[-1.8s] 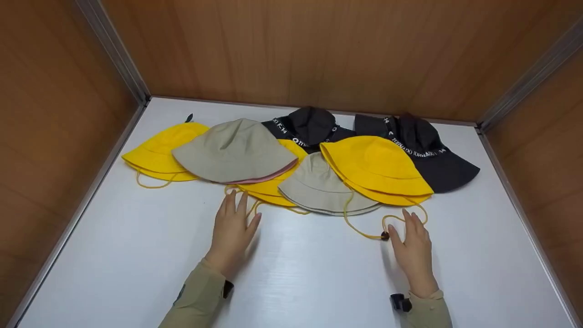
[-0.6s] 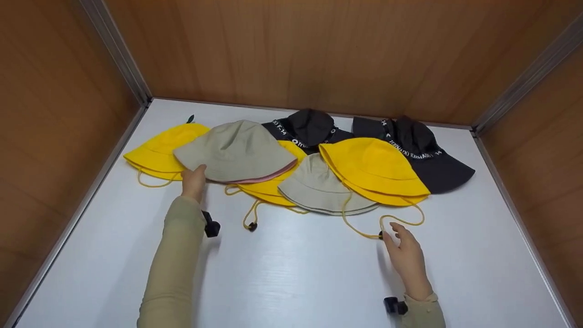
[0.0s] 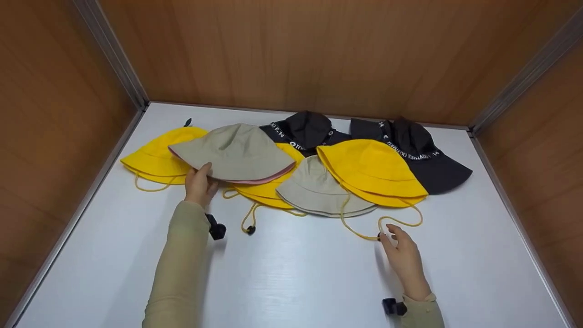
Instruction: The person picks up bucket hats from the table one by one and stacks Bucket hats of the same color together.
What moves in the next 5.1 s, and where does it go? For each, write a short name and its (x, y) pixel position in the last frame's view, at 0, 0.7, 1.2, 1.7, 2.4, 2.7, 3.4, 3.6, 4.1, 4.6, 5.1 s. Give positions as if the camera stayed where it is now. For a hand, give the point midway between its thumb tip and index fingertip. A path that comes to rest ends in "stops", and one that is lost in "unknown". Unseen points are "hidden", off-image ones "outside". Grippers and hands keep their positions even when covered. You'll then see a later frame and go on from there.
beige bucket hat with pink lining: (234, 154) (233, 151) (224, 144) (254, 156) (287, 187) (292, 197) (317, 227) (317, 239) (308, 243) (272, 237) (231, 246)
left hand: (202, 163) (213, 162) (213, 148) (236, 161) (266, 192) (260, 205) (253, 196) (273, 199) (273, 220) (224, 225) (185, 231)
right hand: (380, 230) (378, 232) (375, 231) (370, 214) (332, 205) (336, 202) (338, 211) (339, 222) (344, 226) (318, 227) (276, 246)

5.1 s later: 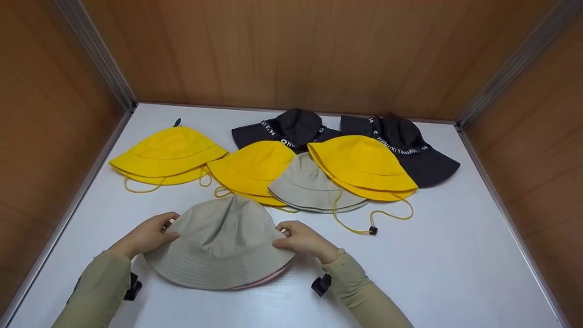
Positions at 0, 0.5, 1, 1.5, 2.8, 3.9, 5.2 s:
beige bucket hat with pink lining: (223, 244) (196, 248) (190, 246) (193, 245) (185, 242) stops
plain beige bucket hat: (310, 185) (310, 185) (310, 185) (310, 185) (310, 185) (310, 185) (322, 182)
left hand: (177, 231) (144, 235) (139, 231) (140, 230) (184, 218) (265, 216) (288, 178)
right hand: (269, 243) (242, 251) (235, 251) (241, 254) (268, 247) (369, 230) (368, 231)

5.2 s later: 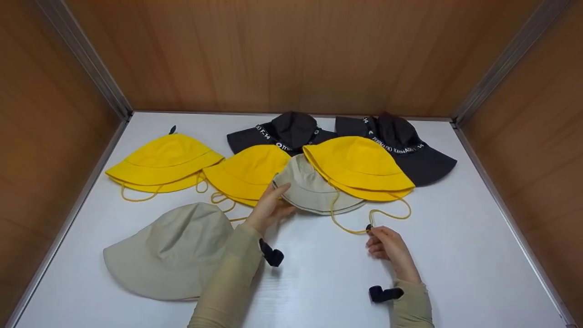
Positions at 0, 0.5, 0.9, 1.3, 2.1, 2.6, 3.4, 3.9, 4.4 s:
plain beige bucket hat: (310, 187) (310, 187) (310, 178) (303, 171) (309, 180) (314, 195) (327, 199) (318, 214) (292, 214)
left hand: (284, 181) (301, 198) (305, 182) (302, 171) (302, 183) (295, 200) (262, 196) (275, 213) (247, 210)
right hand: (366, 232) (365, 232) (366, 232) (367, 232) (366, 202) (348, 203) (362, 208) (357, 214) (339, 213)

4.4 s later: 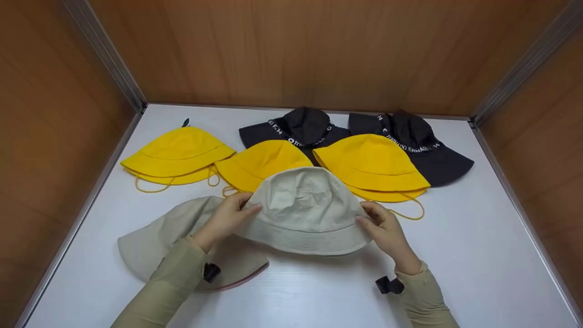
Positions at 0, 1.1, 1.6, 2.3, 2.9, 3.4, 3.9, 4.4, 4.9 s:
plain beige bucket hat: (304, 211) (210, 238) (202, 242) (193, 244) (197, 245) (199, 244) stops
left hand: (258, 205) (167, 225) (156, 231) (144, 237) (149, 235) (149, 236) (151, 237) stops
right hand: (351, 212) (261, 231) (245, 240) (243, 248) (244, 249) (246, 250) (249, 251) stops

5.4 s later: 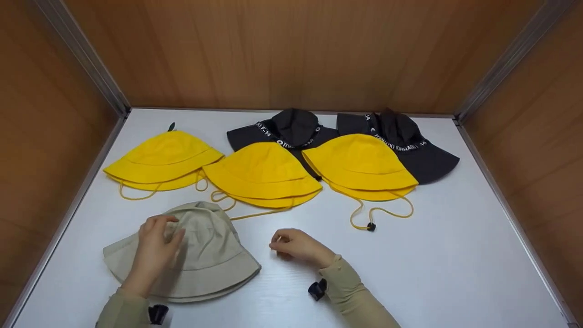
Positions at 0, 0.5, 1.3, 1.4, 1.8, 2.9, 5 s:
yellow bucket hat: (360, 167) (360, 167) (360, 167) (360, 167) (360, 167) (361, 165) (360, 189)
left hand: (176, 227) (255, 236) (288, 238) (288, 240) (289, 241) (289, 241) (299, 196)
right hand: (266, 249) (318, 237) (341, 232) (346, 225) (395, 188) (392, 182) (398, 178)

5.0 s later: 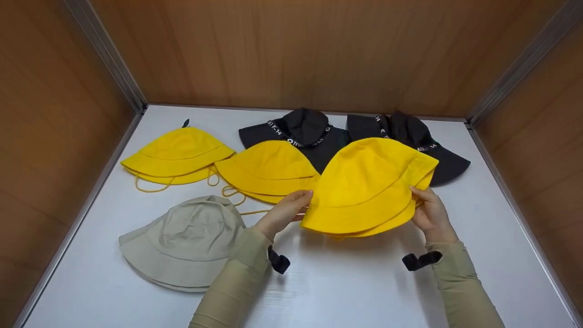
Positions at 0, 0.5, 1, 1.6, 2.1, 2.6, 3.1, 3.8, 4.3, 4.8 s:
yellow bucket hat: (369, 188) (361, 195) (361, 202) (354, 212) (358, 217) (356, 231) (355, 238) stops
left hand: (308, 194) (317, 201) (328, 208) (325, 213) (314, 205) (310, 208) (309, 216) (306, 221) (296, 204) (255, 168)
right hand: (406, 179) (398, 185) (417, 187) (390, 193) (395, 207) (392, 222) (390, 230) (387, 228) (372, 225) (360, 238)

